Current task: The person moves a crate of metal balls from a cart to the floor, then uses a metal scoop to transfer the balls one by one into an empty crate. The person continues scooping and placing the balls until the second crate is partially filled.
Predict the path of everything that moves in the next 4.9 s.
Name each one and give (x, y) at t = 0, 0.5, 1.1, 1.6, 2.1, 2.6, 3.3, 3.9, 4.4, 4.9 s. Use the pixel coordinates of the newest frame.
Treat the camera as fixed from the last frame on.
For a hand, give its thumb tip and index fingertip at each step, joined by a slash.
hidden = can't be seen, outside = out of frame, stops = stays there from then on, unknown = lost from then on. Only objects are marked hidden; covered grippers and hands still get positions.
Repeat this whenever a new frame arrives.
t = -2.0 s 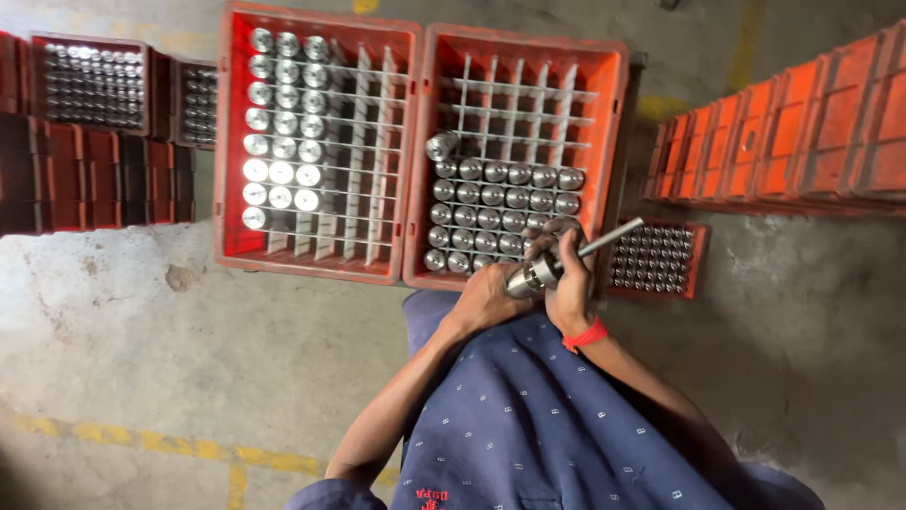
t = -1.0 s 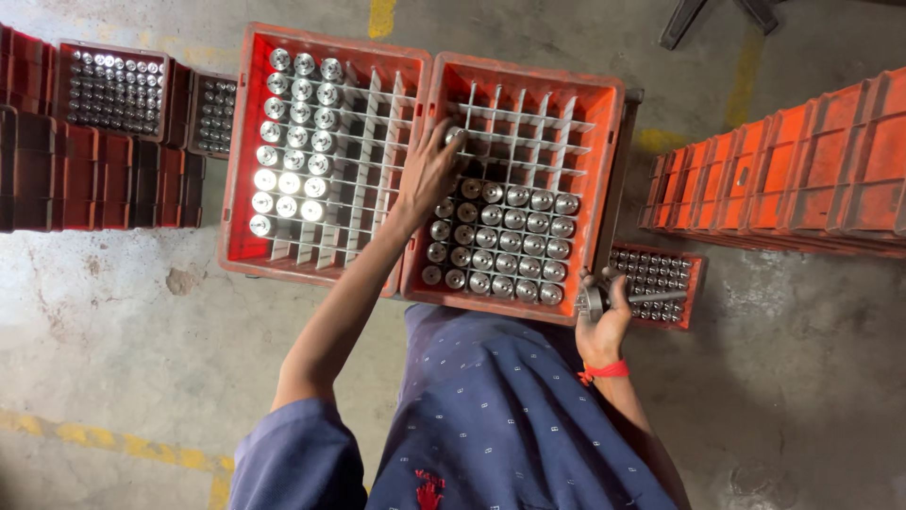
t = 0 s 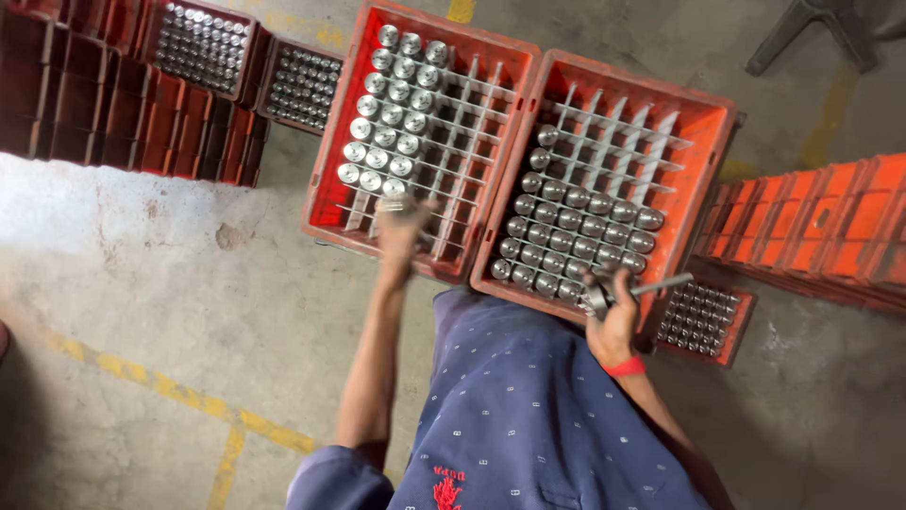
metal ring gauge with rod handle: (602, 296) (605, 303) (677, 306) (649, 317) (618, 309) (593, 286) (647, 293) (665, 314) (640, 312) (611, 308)
domed steel cylinder: (395, 205) (582, 307) (557, 109) stops
domed steel cylinder: (394, 187) (394, 187) (394, 187) (394, 187) (377, 196) (563, 298) (606, 298) (551, 94) (562, 88) (562, 88)
domed steel cylinder: (371, 180) (371, 180) (371, 180) (371, 180) (371, 180) (371, 180) (371, 180) (371, 180) (372, 181) (393, 199)
left hand: (431, 208)/(420, 218) (586, 328)/(578, 304) (553, 121)/(566, 77) (424, 203)/(426, 172) (393, 205)/(370, 190) (571, 317)/(564, 284) (612, 324)/(608, 285) (539, 119)/(566, 76) (370, 185)/(356, 160) (435, 205)/(417, 199)
right hand: (626, 270)/(608, 269) (631, 274)/(608, 270) (726, 284)/(701, 276) (687, 291)/(664, 285) (647, 278)/(628, 277) (623, 258)/(601, 257) (691, 264)/(665, 259) (705, 290)/(683, 285) (678, 284)/(656, 279) (639, 277)/(619, 276)

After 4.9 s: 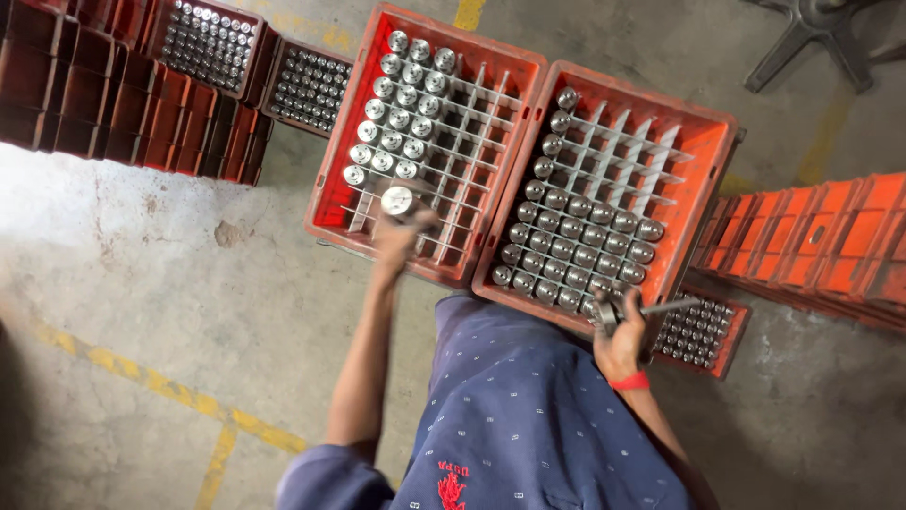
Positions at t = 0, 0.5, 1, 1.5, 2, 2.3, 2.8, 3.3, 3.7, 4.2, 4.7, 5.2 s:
metal ring gauge with rod handle: (609, 316) (597, 304) (673, 293) (642, 316) (614, 307) (596, 311) (597, 304) (677, 299) (645, 314) (606, 304) (587, 287) (610, 301)
domed steel cylinder: (398, 201) (568, 310) (560, 233) (563, 176) stops
domed steel cylinder: (354, 176) (354, 176) (354, 176) (354, 176) (354, 177) (379, 199) (573, 312) (574, 206) (587, 185) stops
domed steel cylinder: (406, 169) (406, 169) (406, 169) (406, 169) (406, 169) (406, 169) (406, 169) (406, 169) (406, 169) (406, 171) (524, 273) (582, 309)
left hand: (438, 209)/(420, 202) (573, 335)/(566, 317) (565, 250)/(558, 217) (487, 189)/(498, 171) (369, 181)/(341, 159) (424, 197)/(411, 195) (579, 329)/(572, 302) (573, 226)/(564, 186) (532, 199)/(542, 184) (419, 175)/(401, 154) (533, 286)/(534, 259) (588, 330)/(585, 302)
right hand: (637, 287)/(618, 285) (621, 274)/(601, 272) (720, 271)/(691, 262) (678, 294)/(657, 281) (645, 279)/(623, 275) (624, 280)/(607, 280) (621, 273)/(600, 273) (722, 276)/(693, 268) (681, 291)/(658, 283) (637, 276)/(616, 275) (615, 258)/(591, 255) (643, 270)/(619, 269)

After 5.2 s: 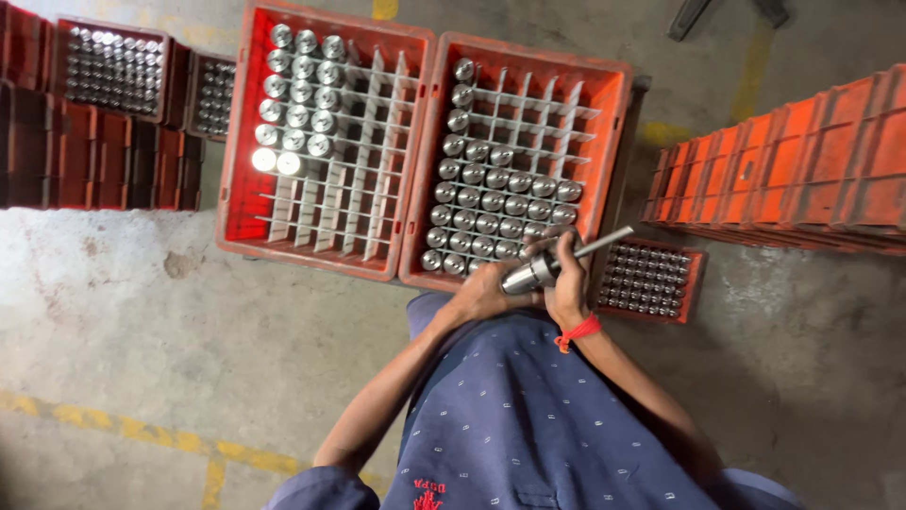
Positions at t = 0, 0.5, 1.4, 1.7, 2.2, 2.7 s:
metal ring gauge with rod handle: (546, 268) (597, 273) (556, 283) (527, 262) (548, 268) (610, 255)
domed steel cylinder: (520, 280) (522, 156) stops
domed steel cylinder: (289, 164) (289, 164) (287, 180) (440, 242) (528, 281) (544, 166)
left hand: (532, 301)/(527, 273) (497, 182)/(532, 146) (299, 187)/(270, 174) (459, 249)/(451, 227) (541, 304)/(533, 274) (519, 177)/(566, 148)
right hand: (571, 232)/(550, 235) (631, 240)/(608, 237) (578, 249)/(561, 248) (548, 226)/(534, 228) (559, 237)/(540, 240) (648, 223)/(624, 221)

